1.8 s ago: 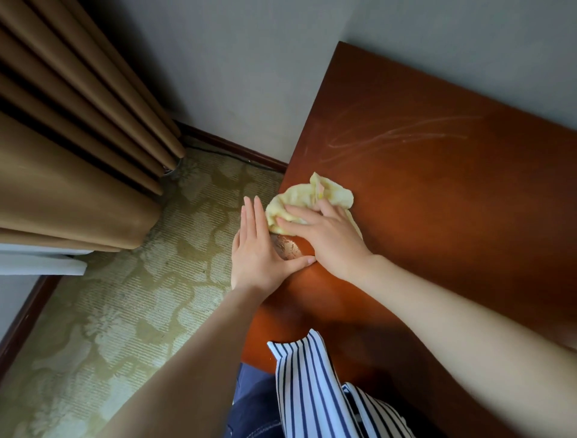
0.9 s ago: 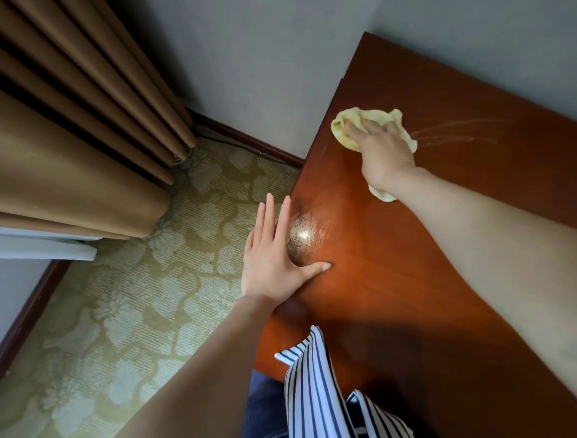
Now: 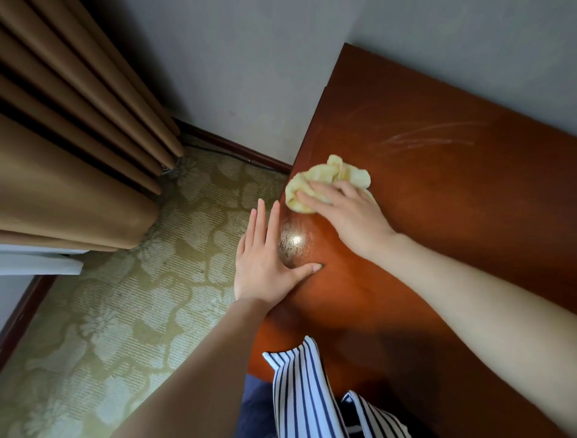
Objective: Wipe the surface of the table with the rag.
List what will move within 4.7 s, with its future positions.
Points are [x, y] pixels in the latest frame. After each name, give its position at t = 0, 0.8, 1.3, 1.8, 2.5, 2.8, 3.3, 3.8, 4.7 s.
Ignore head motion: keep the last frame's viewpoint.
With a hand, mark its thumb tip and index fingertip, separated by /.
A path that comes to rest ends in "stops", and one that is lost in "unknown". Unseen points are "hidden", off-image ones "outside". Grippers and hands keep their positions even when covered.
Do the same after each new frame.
yellow rag: [326, 182] [355, 190] [383, 193] [392, 116] [388, 175] [380, 125] [378, 98] [358, 149] [369, 81]
left hand: [324, 263]/[274, 201] [324, 264]/[269, 200] [357, 207]/[313, 136] [354, 203]/[302, 133] [353, 206]/[303, 133] stops
right hand: [335, 207]/[300, 181] [360, 220]/[327, 189] [387, 225]/[359, 197] [386, 136]/[365, 108] [384, 202]/[356, 175] [376, 139]/[351, 114] [367, 116]/[344, 94] [341, 177]/[322, 143] [362, 105]/[340, 74]

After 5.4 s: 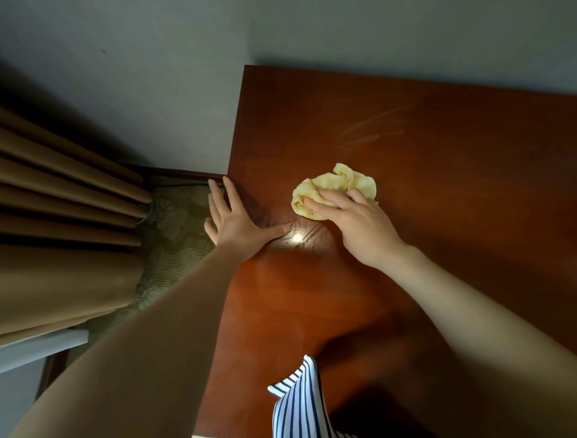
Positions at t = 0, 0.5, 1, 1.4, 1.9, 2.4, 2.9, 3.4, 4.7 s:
yellow rag: [334, 188] [409, 116] [415, 106] [332, 143] [433, 97] [366, 92] [332, 153] [319, 117] [267, 172]
left hand: [291, 223]/[223, 174] [337, 191]/[274, 137] [338, 196]/[274, 137] [334, 196]/[275, 138] [341, 196]/[276, 137] [338, 196]/[276, 138] [321, 204]/[267, 142] [286, 223]/[215, 171] [271, 256]/[214, 209]
right hand: [350, 215]/[306, 187] [409, 140]/[389, 101] [393, 130]/[381, 96] [320, 168]/[299, 137] [432, 115]/[414, 82] [352, 110]/[329, 85] [324, 183]/[295, 156] [319, 127]/[286, 112] [268, 194]/[231, 178]

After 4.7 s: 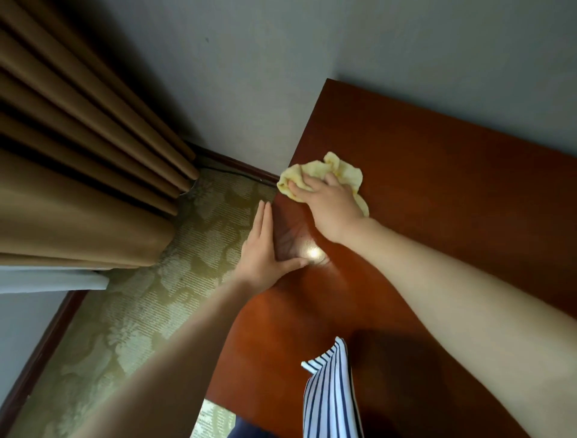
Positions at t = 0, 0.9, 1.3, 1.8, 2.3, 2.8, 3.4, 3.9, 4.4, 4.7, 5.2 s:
yellow rag: [323, 179] [286, 364] [264, 409] [237, 356] [360, 427] [420, 367] [373, 416] [406, 311] [425, 282] [429, 341] [416, 291]
left hand: [306, 256]/[266, 199] [207, 380]/[210, 340] [195, 390]/[203, 363] [191, 386]/[198, 359] [264, 407]/[228, 336] [274, 397]/[228, 328] [322, 348]/[302, 296] [332, 376]/[331, 304] [330, 375]/[327, 301] [349, 358]/[331, 290] [358, 359]/[356, 270]
right hand: [318, 199]/[288, 175] [284, 394]/[248, 352] outside/[228, 395] [225, 377]/[206, 336] outside/[342, 407] [418, 366]/[411, 325] outside/[332, 405] [417, 344]/[378, 315] [420, 305]/[394, 271] [429, 380]/[399, 349] [435, 309]/[425, 288]

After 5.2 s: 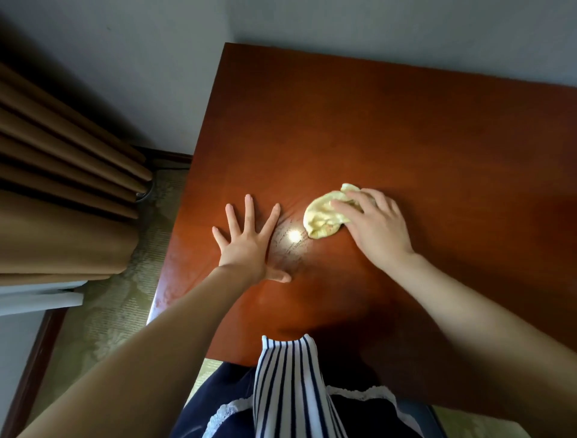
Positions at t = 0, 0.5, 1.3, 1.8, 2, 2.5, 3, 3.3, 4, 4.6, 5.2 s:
yellow rag: [332, 210] [329, 147] [342, 186] [334, 105] [316, 138] [351, 210] [394, 107] [354, 136] [331, 275] [183, 324] [333, 336]
left hand: [292, 280]/[275, 203] [289, 280]/[274, 202] [290, 281]/[274, 203] [288, 282]/[273, 201] [288, 281]/[273, 202] [289, 282]/[276, 202] [287, 280]/[275, 201] [289, 280]/[276, 202] [255, 261]/[257, 212] [149, 343]/[185, 259] [160, 349]/[198, 269]
right hand: [350, 222]/[338, 206] [322, 167]/[319, 148] [342, 197]/[341, 181] [321, 111]/[321, 98] [302, 155]/[294, 142] [343, 230]/[334, 217] [385, 109]/[385, 94] [339, 150]/[329, 135] [304, 282]/[312, 257] [157, 341]/[161, 320] [327, 354]/[342, 339]

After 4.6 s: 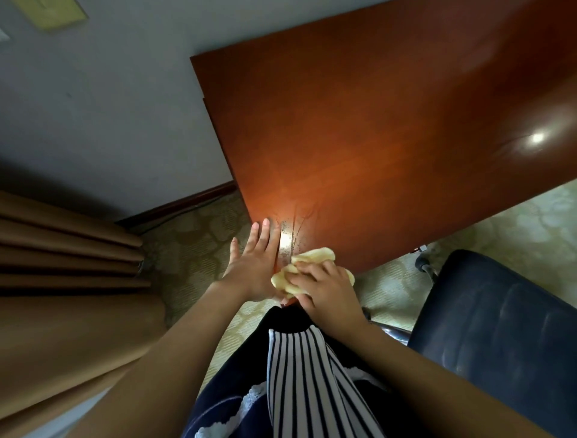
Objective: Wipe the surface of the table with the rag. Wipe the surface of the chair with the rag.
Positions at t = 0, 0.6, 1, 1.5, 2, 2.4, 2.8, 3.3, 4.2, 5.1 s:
yellow rag: [308, 268] [417, 209] [363, 242] [301, 293] [443, 406] outside outside outside outside [523, 427]
black leather swivel chair: [505, 330] [505, 330] [505, 330] [505, 330] [505, 330] [505, 330] [505, 330] [505, 330] [505, 330] [557, 423]
left hand: [291, 302]/[275, 221] [301, 303]/[291, 222] [291, 308]/[294, 224] [289, 272]/[301, 225] [465, 392]/[486, 360] outside outside outside outside [465, 364]/[481, 347]
right hand: [297, 295]/[288, 278] [422, 221]/[423, 208] [362, 252]/[359, 234] [305, 301]/[300, 295] [459, 387]/[450, 368] outside unknown

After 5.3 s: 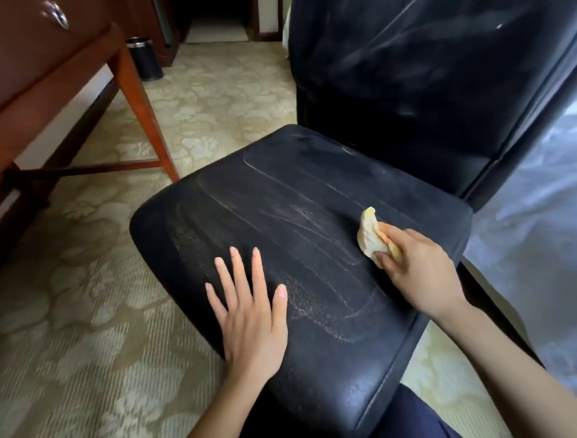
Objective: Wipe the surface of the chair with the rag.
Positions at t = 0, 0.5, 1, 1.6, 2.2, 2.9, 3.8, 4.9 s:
yellow rag: [374, 237] [385, 214] [391, 197] [242, 308] [454, 274] [249, 354] [482, 298] [291, 331]
black leather swivel chair: [356, 190] [338, 176] [321, 179] [315, 178] [302, 182] [304, 186] [301, 184] [308, 182]
left hand: [280, 286]/[255, 251] [306, 316]/[280, 272] [169, 323]/[134, 307] [172, 337]/[139, 319] [209, 363]/[167, 359] [177, 384]/[174, 362] [193, 392]/[171, 364] [179, 373]/[169, 347]
right hand: [377, 251]/[374, 221] [400, 226]/[385, 210] [406, 210]/[398, 197] [222, 345]/[220, 319] [451, 294]/[452, 276] [242, 390]/[222, 356] [476, 321]/[482, 288] [304, 361]/[271, 337]

